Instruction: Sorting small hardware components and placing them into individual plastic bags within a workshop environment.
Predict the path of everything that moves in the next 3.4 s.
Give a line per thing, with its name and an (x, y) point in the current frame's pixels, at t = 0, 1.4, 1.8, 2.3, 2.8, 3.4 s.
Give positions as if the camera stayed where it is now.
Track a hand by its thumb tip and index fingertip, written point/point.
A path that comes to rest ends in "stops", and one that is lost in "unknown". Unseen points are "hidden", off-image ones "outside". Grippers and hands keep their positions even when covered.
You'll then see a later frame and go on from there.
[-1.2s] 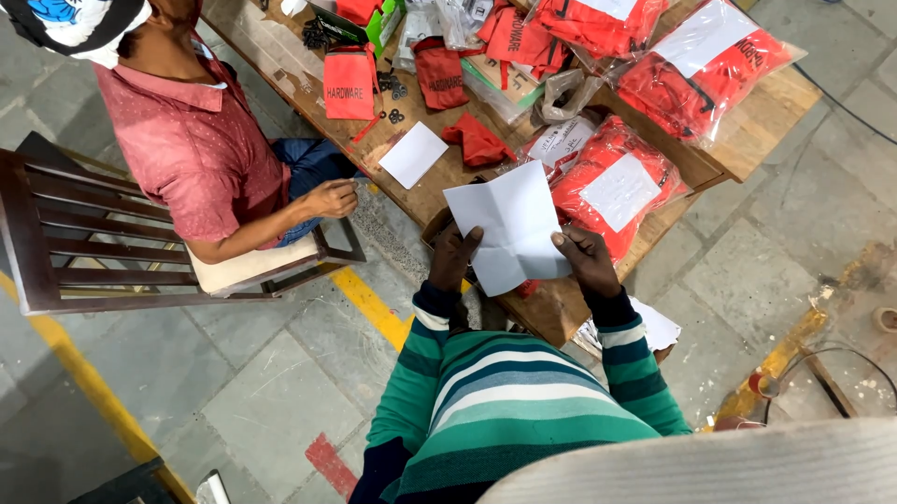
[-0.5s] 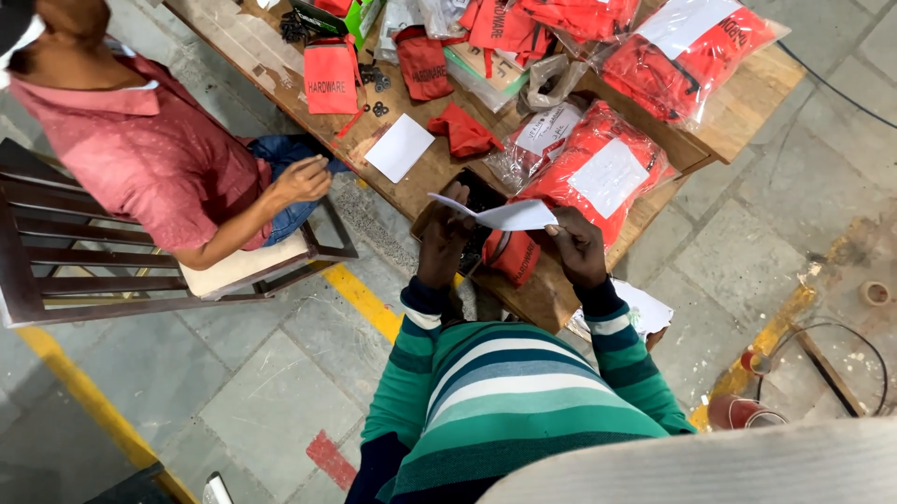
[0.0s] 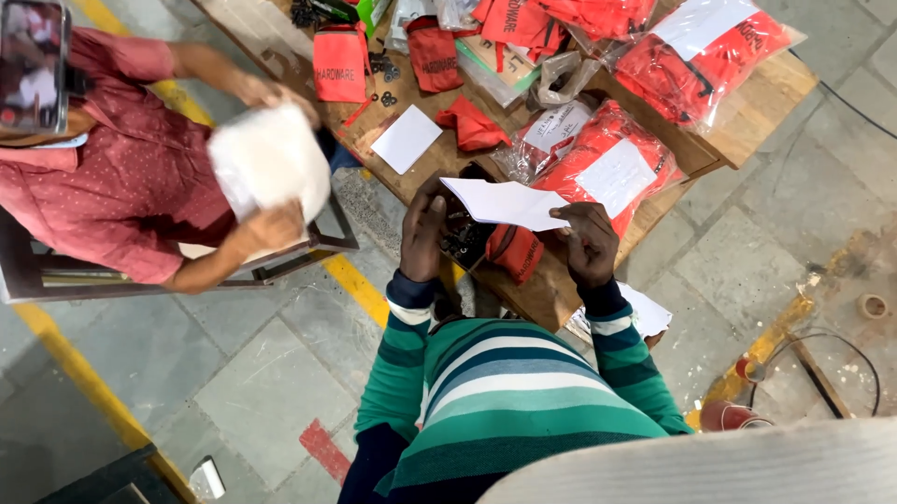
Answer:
left hand: (439, 200)/(448, 175) (441, 198)/(455, 182) (441, 209)/(456, 183) (446, 211)/(450, 197) (451, 205)/(446, 204) (442, 200)/(440, 204)
right hand: (566, 224)/(559, 217) (563, 228)/(556, 221) (560, 228)/(555, 222) (554, 234)/(549, 224) (541, 243)/(556, 206) (529, 256)/(519, 242)

